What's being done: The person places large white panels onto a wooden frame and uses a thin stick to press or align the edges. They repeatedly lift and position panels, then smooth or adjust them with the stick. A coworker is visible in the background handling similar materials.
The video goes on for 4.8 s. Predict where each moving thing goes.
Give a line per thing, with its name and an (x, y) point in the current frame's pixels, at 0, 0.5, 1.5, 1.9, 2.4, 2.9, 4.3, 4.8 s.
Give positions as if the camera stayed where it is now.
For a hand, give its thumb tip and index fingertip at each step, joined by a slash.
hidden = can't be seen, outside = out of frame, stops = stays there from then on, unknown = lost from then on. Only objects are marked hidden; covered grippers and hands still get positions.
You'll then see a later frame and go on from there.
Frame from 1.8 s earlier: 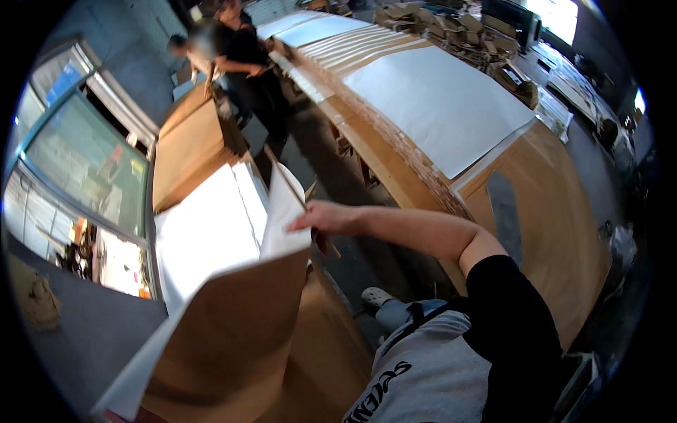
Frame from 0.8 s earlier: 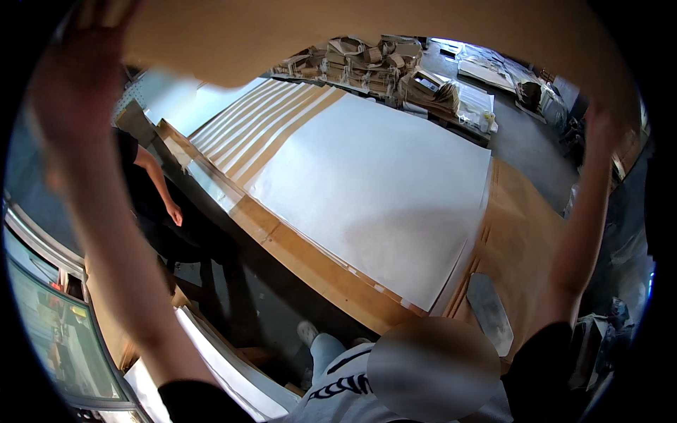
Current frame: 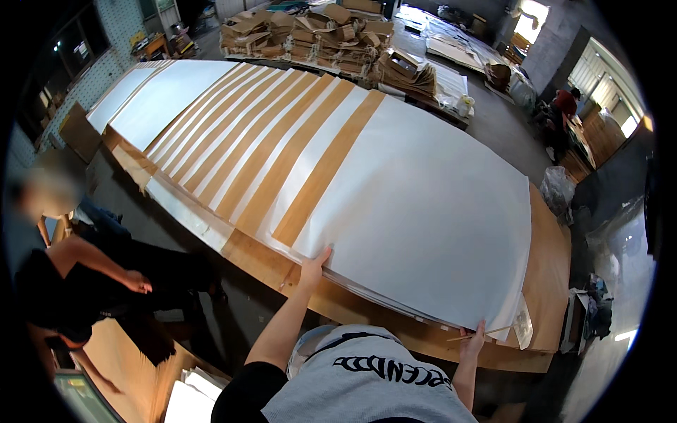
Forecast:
large white sheet with brown paper backing: (415, 211) (417, 208) (415, 216) (417, 218) (415, 213) (413, 228) (410, 218) (404, 235)
left hand: (330, 250)/(326, 243) (321, 259)/(318, 248) (309, 153)/(299, 152) (307, 157)/(301, 159) (300, 152)/(293, 151) (280, 217)/(278, 216) (271, 226)/(269, 226) (316, 268)/(319, 262)

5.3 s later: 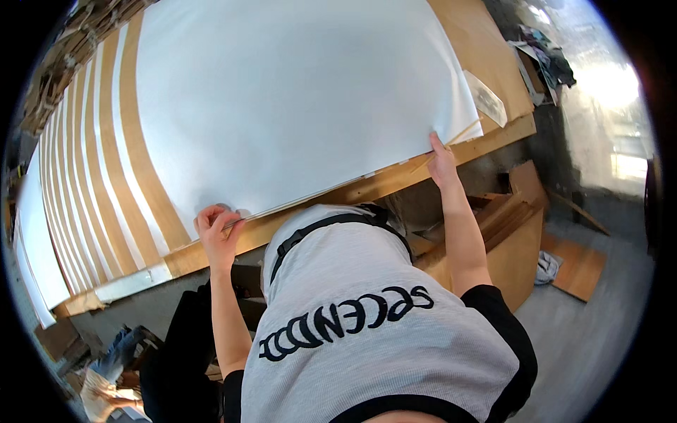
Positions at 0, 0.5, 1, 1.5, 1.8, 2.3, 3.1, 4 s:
large white sheet with brown paper backing: (296, 100) (301, 86) (304, 73) (302, 68) (320, 54) stops
thin wooden stick: (446, 145) (458, 143) (456, 144) (457, 196) (489, 156) (500, 119) (503, 114) (484, 203)
flat gray metal blade: (486, 98) (486, 98) (486, 98) (486, 98) (486, 98) (469, 100) (471, 103) (494, 163)
left hand: (240, 223)/(235, 217) (238, 225)/(233, 219) (233, 226)/(229, 220) (227, 227)/(222, 224) (284, 183)/(283, 181) (441, 143)/(446, 136) (459, 107)/(457, 78) (460, 116)/(458, 79)
right hand: (435, 133)/(428, 129) (447, 137)/(440, 142) (441, 138)/(433, 143) (453, 189)/(447, 192) (485, 159)/(480, 162) (493, 121)/(499, 119) (495, 121)/(501, 115) (482, 194)/(482, 197)

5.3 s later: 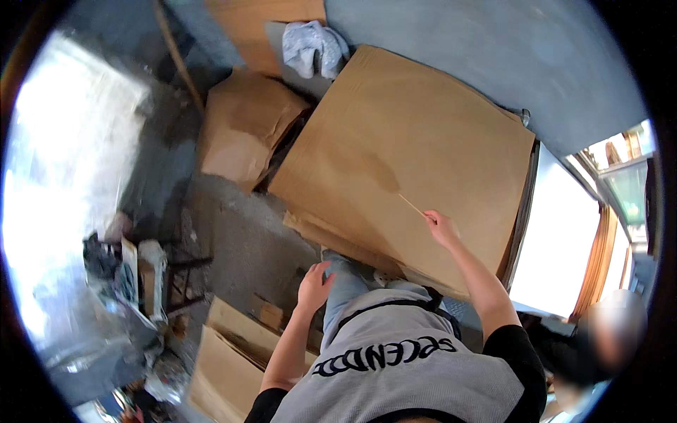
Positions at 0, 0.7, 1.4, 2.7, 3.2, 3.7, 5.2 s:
thin wooden stick: (423, 214) (395, 152) (376, 129) (426, 262) (414, 270) (428, 281) (450, 282)
bunch of brown kraft paper sheets: (413, 164) (413, 164) (418, 162) (413, 183) (424, 190) (421, 169) (405, 181)
left hand: (335, 275)/(329, 265) (279, 217)/(281, 208) (300, 222)/(307, 203) (306, 173)/(303, 178) (345, 213)/(347, 221) (324, 233)/(323, 234) (342, 225)/(345, 234)
right hand: (429, 219)/(428, 214) (386, 149)/(386, 150) (377, 129)/(374, 130) (428, 274)/(425, 273) (399, 276)/(393, 274) (422, 284)/(419, 289) (448, 279)/(444, 285)

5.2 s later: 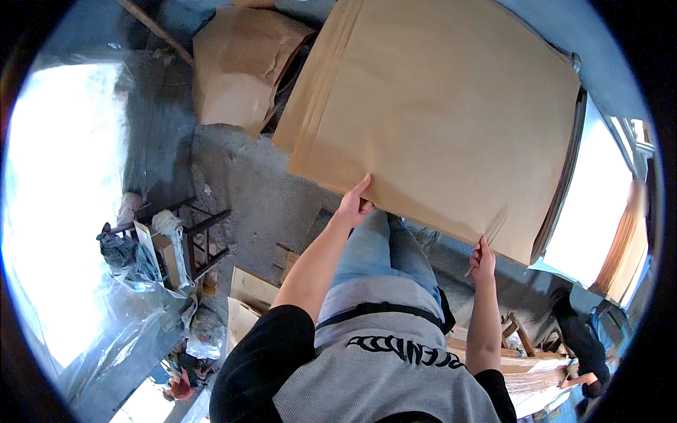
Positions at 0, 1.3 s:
thin wooden stick: (487, 241) (534, 266)
bunch of brown kraft paper sheets: (439, 116) (451, 124)
left hand: (367, 176)/(370, 186) (335, 167)/(334, 171)
right hand: (485, 238)/(480, 243) (529, 263)/(528, 264)

